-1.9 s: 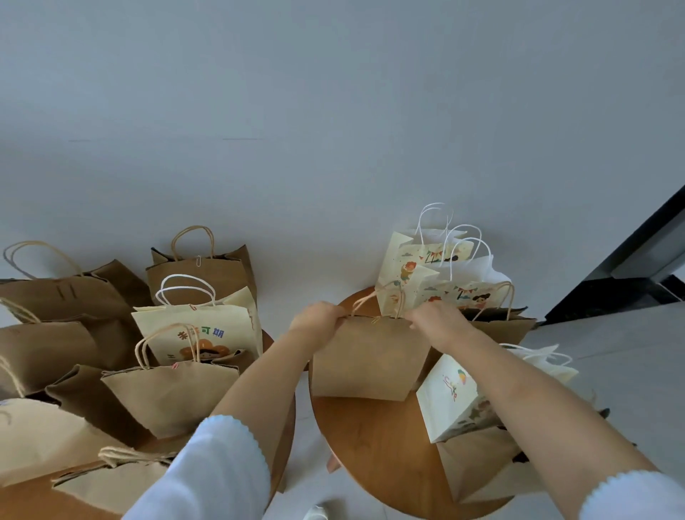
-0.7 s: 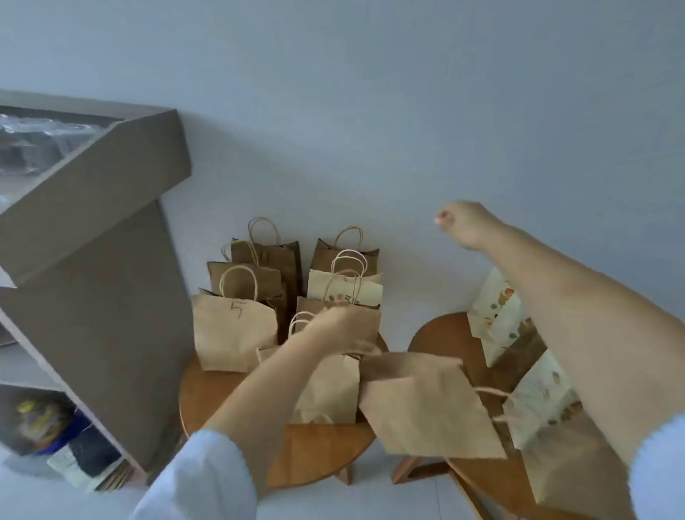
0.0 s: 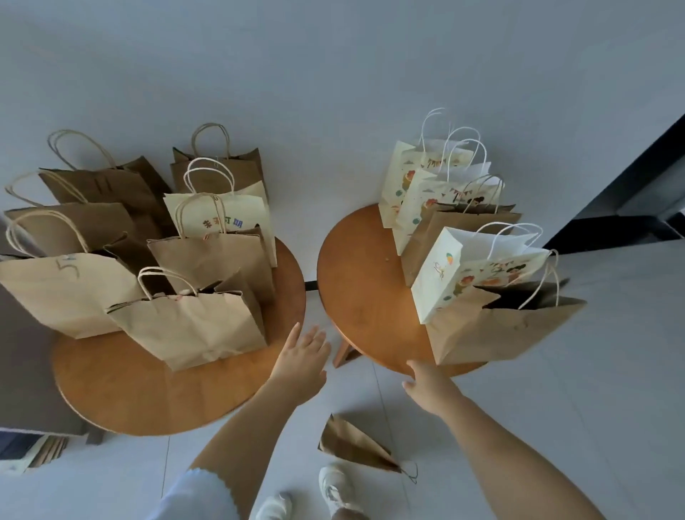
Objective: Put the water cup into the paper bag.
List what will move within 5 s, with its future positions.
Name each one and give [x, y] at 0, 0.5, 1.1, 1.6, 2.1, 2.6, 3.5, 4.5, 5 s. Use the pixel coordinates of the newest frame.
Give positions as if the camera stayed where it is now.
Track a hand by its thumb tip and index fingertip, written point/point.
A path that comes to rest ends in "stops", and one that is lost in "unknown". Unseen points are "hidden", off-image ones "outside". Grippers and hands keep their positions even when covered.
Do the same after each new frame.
plain brown paper bag: [356, 445] [356, 445] [356, 445] [356, 445] [348, 441] [345, 446] [389, 469] [108, 510] outside
left hand: [326, 365]/[331, 334] [338, 403]/[348, 370] [396, 477]/[404, 438] [393, 472]/[401, 445] [395, 464]/[395, 456] [387, 445]/[384, 447] [393, 439]/[400, 444] [36, 472]/[57, 463] outside
right hand: [404, 376]/[408, 358] [409, 438]/[417, 414] [490, 517]/[486, 486] outside/[456, 500] [422, 497]/[427, 475] [431, 472]/[435, 453] [456, 473]/[493, 432] [218, 438]/[230, 447] [4, 430]/outside

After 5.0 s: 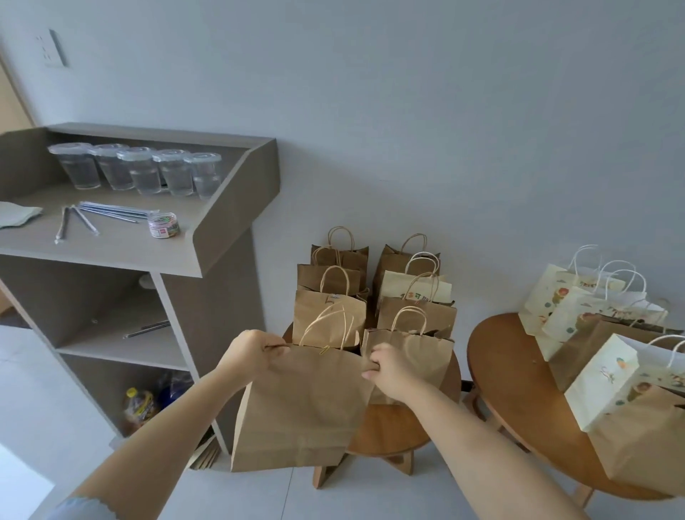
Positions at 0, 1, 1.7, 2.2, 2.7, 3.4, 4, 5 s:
plain brown paper bag: [303, 406] [301, 344] [308, 356] [311, 363] [313, 368] [312, 356] [319, 367] [322, 358]
left hand: [283, 349]/[286, 348] [276, 314]/[281, 321] [287, 319]/[283, 321] [294, 332]/[296, 329] [290, 333]/[290, 334] [284, 310]/[286, 319] [293, 324]/[293, 325] [291, 237]/[289, 229]
right hand: [362, 371]/[375, 376] [340, 324]/[343, 333] [343, 327]/[347, 325] [335, 325]/[337, 325] [342, 343]/[340, 314] [345, 323]/[345, 325] [346, 329]/[348, 324] [304, 238]/[306, 227]

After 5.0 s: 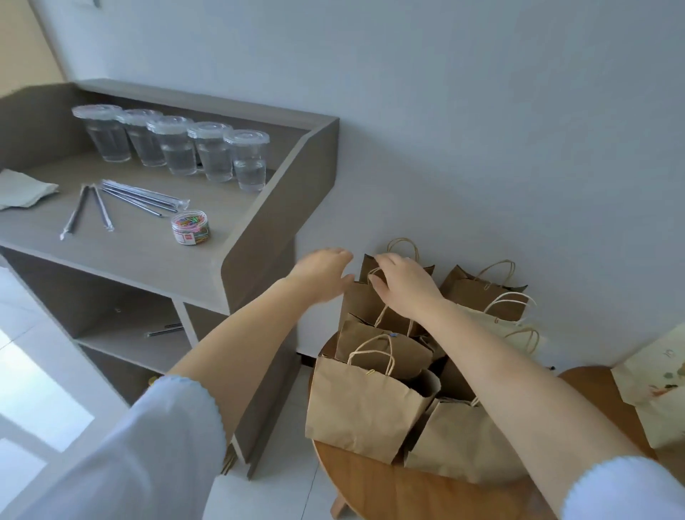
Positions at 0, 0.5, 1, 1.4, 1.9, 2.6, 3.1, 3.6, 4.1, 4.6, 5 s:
clear lidded water cup: [248, 160] [248, 160] [248, 160] [248, 160] [248, 160] [247, 160] [245, 159] [208, 157] [195, 154] [327, 257] outside
left hand: [354, 269]/[350, 254] [239, 206]/[234, 195] [62, 216]/[65, 214] [77, 217]/[81, 215] [147, 165]/[148, 164] [170, 162]/[170, 163] [143, 160]/[144, 162] [114, 173]/[119, 176] [133, 187]/[132, 194] [206, 206]/[245, 194] [319, 417]/[326, 402]
right hand: [371, 273]/[374, 254] [281, 199]/[290, 181] [120, 212]/[144, 205] [132, 207]/[156, 198] [204, 148]/[227, 133] [220, 149]/[251, 126] [220, 146]/[248, 132] [179, 142]/[211, 121] [158, 133]/[197, 97] [267, 206]/[352, 167] [389, 507]/[510, 498]

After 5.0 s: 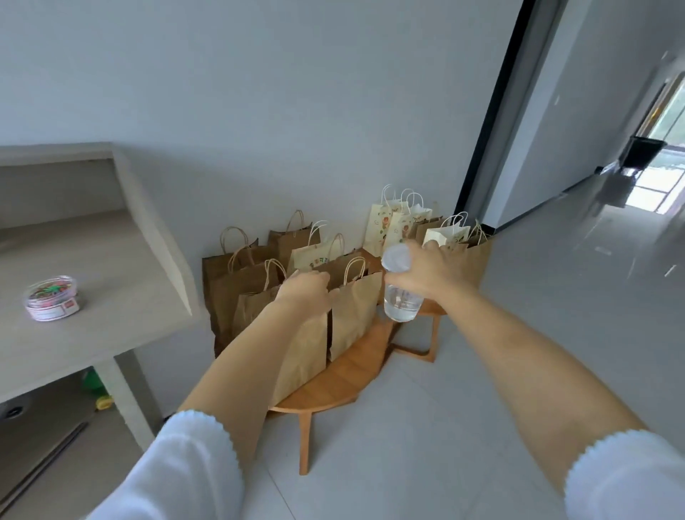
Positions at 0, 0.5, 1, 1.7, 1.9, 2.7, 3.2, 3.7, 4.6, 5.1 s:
clear lidded water cup: [404, 283] [483, 311] [510, 259] [527, 238] [529, 234] [506, 215] [499, 210] [493, 223] [475, 248] [476, 248]
left hand: [334, 285]/[323, 289] [444, 304]/[433, 305] [473, 251]/[465, 253] [493, 248]/[485, 248] [495, 245]/[486, 244] [471, 247]/[470, 247] [481, 251]/[463, 239] [483, 255]/[459, 238] [482, 251]/[459, 238] [477, 254]/[454, 240]
right hand: [386, 274]/[405, 242] [470, 302]/[488, 274] [500, 251]/[516, 232] [521, 236]/[526, 218] [524, 233]/[525, 216] [503, 217]/[500, 202] [503, 219]/[490, 200] [501, 233]/[482, 217] [481, 253]/[461, 247] [483, 253]/[459, 246]

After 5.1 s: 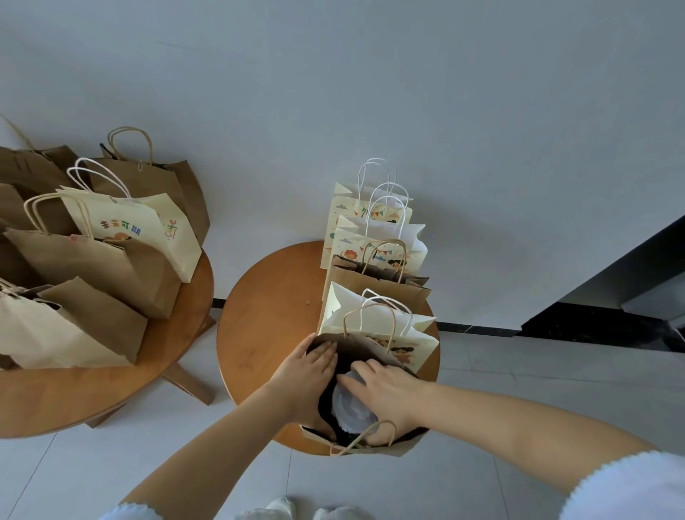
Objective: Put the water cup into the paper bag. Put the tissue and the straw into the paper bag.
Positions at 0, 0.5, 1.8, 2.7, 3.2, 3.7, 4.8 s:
brown paper bag marked 8: [366, 407] [367, 409] [373, 397] [377, 390] [393, 403] [381, 434] hidden
clear lidded water cup: [356, 404] [364, 388] [370, 400] [366, 409] [380, 409] [380, 409] hidden
left hand: [344, 418]/[347, 347] [354, 425]/[357, 352] [353, 416]/[353, 347] [353, 413]/[350, 346] [358, 392]/[360, 349] [279, 302]/[259, 281] outside
right hand: [359, 431]/[335, 368] [357, 415]/[348, 347] [384, 414]/[349, 375] [381, 421]/[352, 387] [388, 409]/[372, 376] [285, 301]/[287, 270] outside

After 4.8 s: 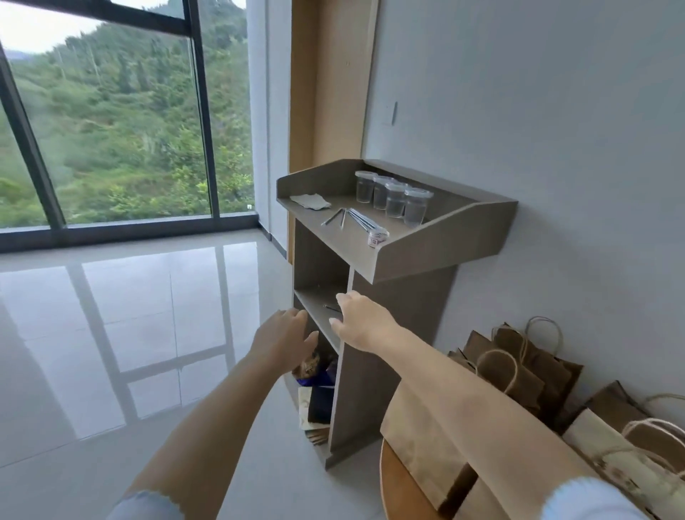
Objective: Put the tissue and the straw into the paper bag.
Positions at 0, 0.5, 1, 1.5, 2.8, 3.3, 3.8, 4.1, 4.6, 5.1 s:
wrapped black straw: [333, 217] [333, 217] [333, 217] [334, 218] [340, 205] [341, 173] [340, 177] [342, 177] [341, 188] [376, 178]
white tissue: [311, 201] [311, 201] [311, 201] [311, 201] [313, 199] [322, 178] [335, 187] [336, 180] [333, 192] [368, 180]
left hand: [321, 324]/[309, 309] [302, 251]/[295, 247] [283, 217]/[281, 215] [302, 204]/[298, 207] [314, 202]/[309, 203] [318, 163]/[320, 165] [327, 168]/[337, 173] [331, 186]/[335, 186] [327, 201]/[331, 201] [360, 189]/[367, 191]
right hand: [331, 315]/[337, 300] [313, 240]/[319, 234] [311, 211]/[318, 214] [331, 214]/[336, 211] [339, 203]/[340, 204] [337, 169]/[340, 168] [337, 177]/[338, 174] [339, 174]/[343, 168] [335, 182]/[336, 179] [369, 178]/[370, 181]

